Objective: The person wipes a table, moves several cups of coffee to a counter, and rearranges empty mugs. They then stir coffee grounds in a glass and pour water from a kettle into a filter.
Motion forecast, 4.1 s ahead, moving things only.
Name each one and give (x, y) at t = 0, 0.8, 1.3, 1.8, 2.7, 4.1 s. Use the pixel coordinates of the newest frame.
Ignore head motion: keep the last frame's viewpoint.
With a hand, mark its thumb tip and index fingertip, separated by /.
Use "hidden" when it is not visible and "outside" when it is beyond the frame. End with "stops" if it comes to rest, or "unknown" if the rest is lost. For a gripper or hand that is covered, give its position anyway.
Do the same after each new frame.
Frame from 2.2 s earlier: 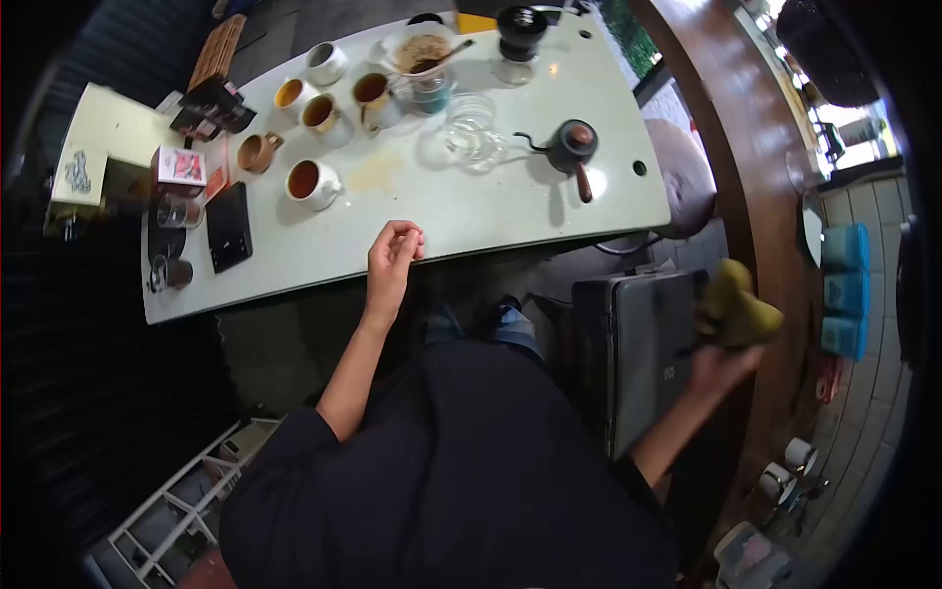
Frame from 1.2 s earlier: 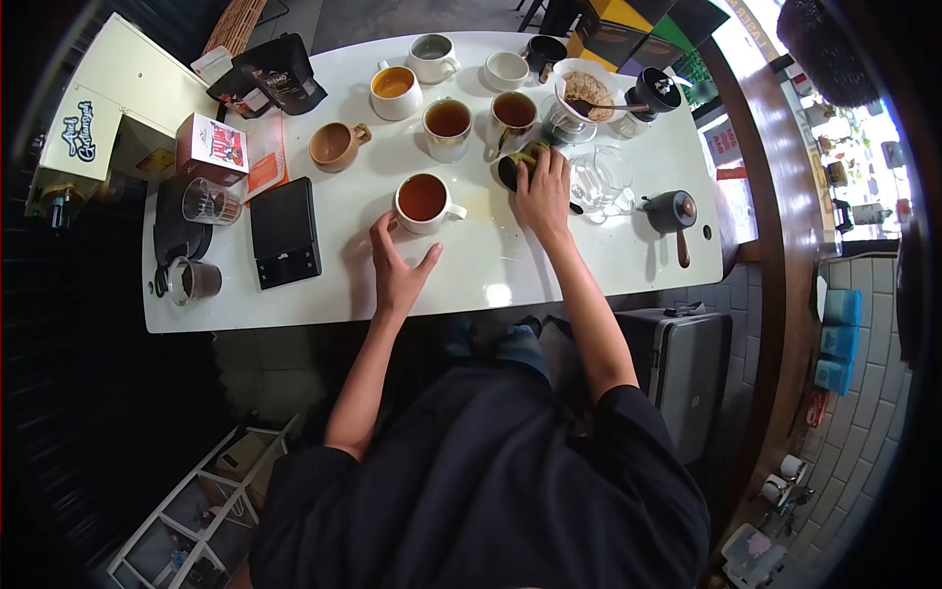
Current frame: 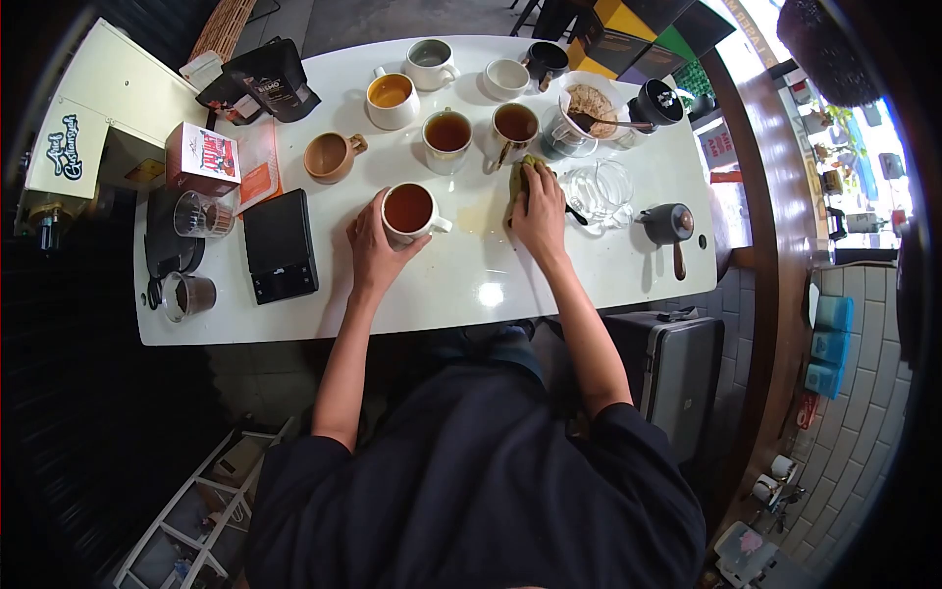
olive-yellow cleaning cloth: (525, 177) (519, 178) (492, 191) (435, 316) (504, 192) (487, 286)
left hand: (426, 238)/(386, 189) (459, 331)/(433, 314) (518, 384)/(504, 375) (510, 412)/(504, 400) (503, 462)/(491, 452) (499, 510)/(484, 499)
right hand: (524, 196)/(529, 164) (523, 204)/(523, 171) (504, 226)/(492, 195) (462, 351)/(444, 341) (508, 227)/(504, 192) (511, 301)/(492, 289)

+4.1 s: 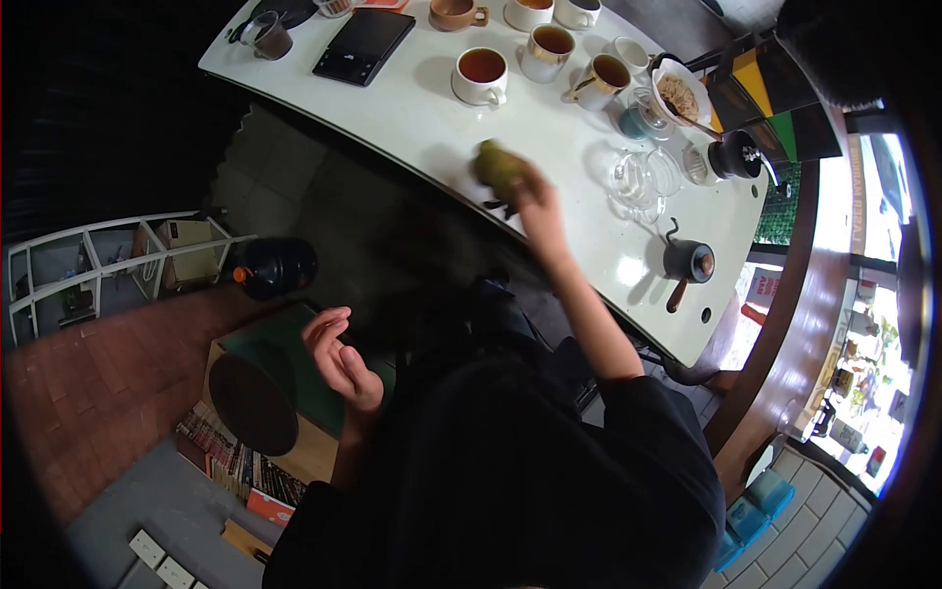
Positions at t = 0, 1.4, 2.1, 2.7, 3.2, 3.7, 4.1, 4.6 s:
olive-yellow cleaning cloth: (499, 169) (624, 249) (704, 491) stops
left hand: (342, 345)/(339, 319) (575, 259)/(583, 248) (664, 357)/(663, 362) (672, 322)/(669, 324) (508, 175)/(512, 177) (399, 92)/(389, 70) (373, 74)/(343, 30) (363, 73)/(339, 26)
right hand: (510, 183)/(501, 164) (655, 262)/(648, 236) (703, 507)/(718, 507) (666, 350)/(673, 345) (570, 203)/(570, 191) (479, 107)/(501, 93) (488, 92)/(501, 95) (492, 92)/(496, 95)

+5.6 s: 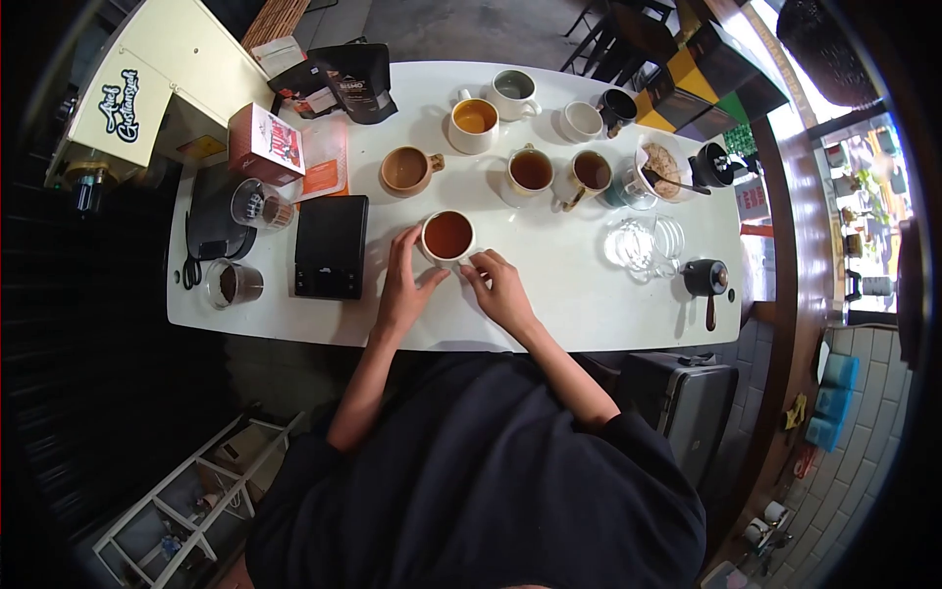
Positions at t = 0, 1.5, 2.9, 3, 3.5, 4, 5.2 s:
wide white mug of coffee: (447, 239) (444, 244) (531, 252) (549, 254) (679, 258) (770, 257) (824, 225)
left hand: (446, 273)/(421, 226) (444, 269)/(425, 223) (534, 289)/(531, 212) (552, 291)/(552, 212) (654, 277)/(614, 190) (710, 294)/(681, 226) unknown
right hand: (464, 270)/(468, 264) (465, 271)/(457, 268) (566, 285)/(547, 298) (584, 289)/(557, 293) (702, 296)/(686, 310) (785, 290)/(774, 303) (828, 239)/(824, 247)

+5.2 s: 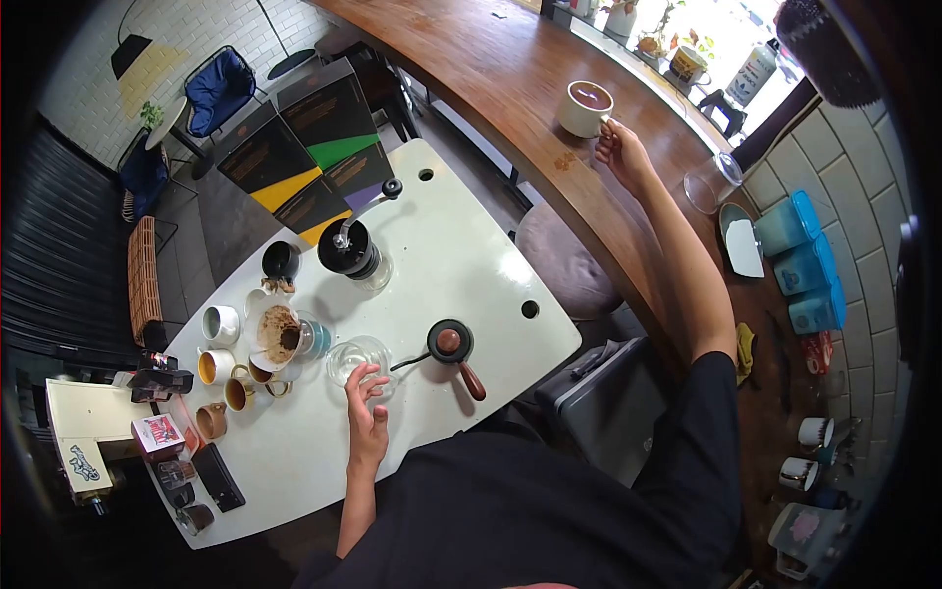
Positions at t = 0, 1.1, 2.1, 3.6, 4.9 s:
tall white mug with gold trim: (241, 392) (241, 392) (241, 392) (243, 409) (250, 423)
tall white mug with gold trim: (269, 371) (269, 371) (269, 371) (271, 385) (271, 390)
right hand: (607, 117)/(609, 134) (614, 103)/(610, 114) (323, 438)/(318, 429) (287, 424)/(285, 410) (275, 409)/(267, 370)

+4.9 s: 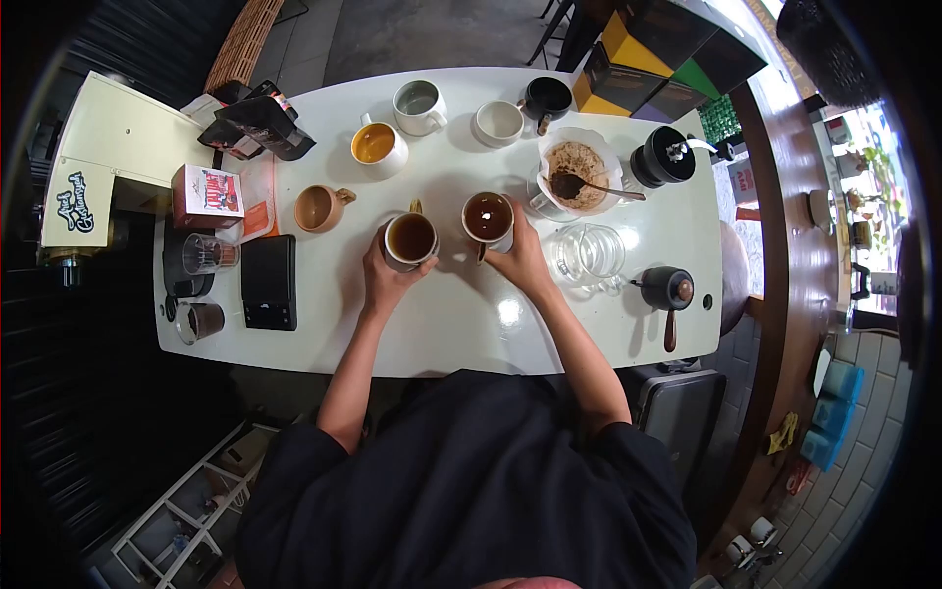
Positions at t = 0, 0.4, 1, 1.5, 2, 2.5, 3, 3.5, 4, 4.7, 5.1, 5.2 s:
tall white mug with gold trim: (411, 241) (415, 247) (422, 266) (484, 284) (578, 302) (640, 297) (683, 302) (682, 305) (694, 307) (776, 289) (814, 268) (821, 257)
tall white mug with gold trim: (487, 221) (495, 235) (528, 277) (658, 307) (776, 309) (833, 288) (833, 267) (830, 266) stops
left hand: (434, 257)/(404, 225) (438, 265)/(409, 231) (452, 286)/(419, 243) (509, 313)/(479, 258) (591, 328)/(577, 275) (646, 327)/(641, 270) (690, 336)/(682, 274) (687, 338)/(685, 274) (705, 343)/(693, 275) (772, 321)/(786, 276) (810, 303)/(820, 260) (819, 289)/(827, 248)
right hand: (472, 244)/(498, 196) (476, 260)/(505, 206) (500, 304)/(539, 243) (619, 338)/(672, 274) (752, 330)/(786, 291) (823, 295)/(843, 273) (828, 269)/(841, 258) (826, 264)/(838, 260) (824, 266)/(836, 263) (821, 311)/(823, 313) stops

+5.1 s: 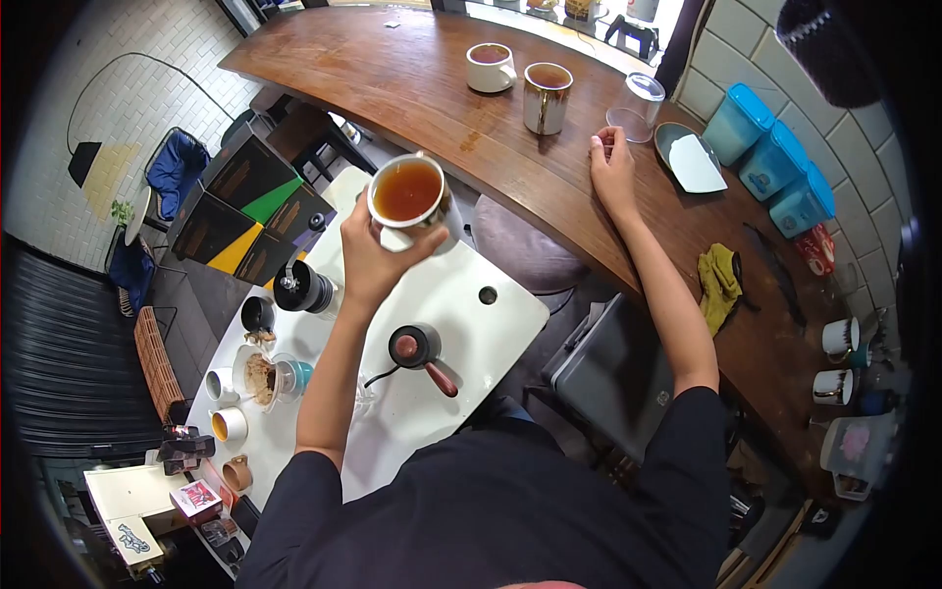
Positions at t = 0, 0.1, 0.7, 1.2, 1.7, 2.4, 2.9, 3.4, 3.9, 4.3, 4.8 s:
tall white mug with gold trim: (414, 200) (423, 167) (437, 86) (430, 77) (433, 68) stops
left hand: (446, 232)/(408, 182) (455, 193)/(420, 149) (461, 94)/(429, 73) (454, 82)/(424, 67) (456, 70)/(426, 60) (417, 250)/(398, 218) (371, 435)/(369, 450) (305, 467)/(319, 482) (274, 487)/(257, 499) (249, 479)/(218, 489) (253, 479)/(230, 484)
right hand: (593, 138)/(598, 138) (593, 137)/(598, 137) (587, 134)/(592, 136) (586, 133)/(589, 135) (587, 132)/(588, 136) (587, 134)/(588, 137) (587, 135)/(589, 134) (605, 135)/(599, 143) (364, 470)/(360, 465) (319, 507)/(321, 504) (233, 463)/(206, 445)

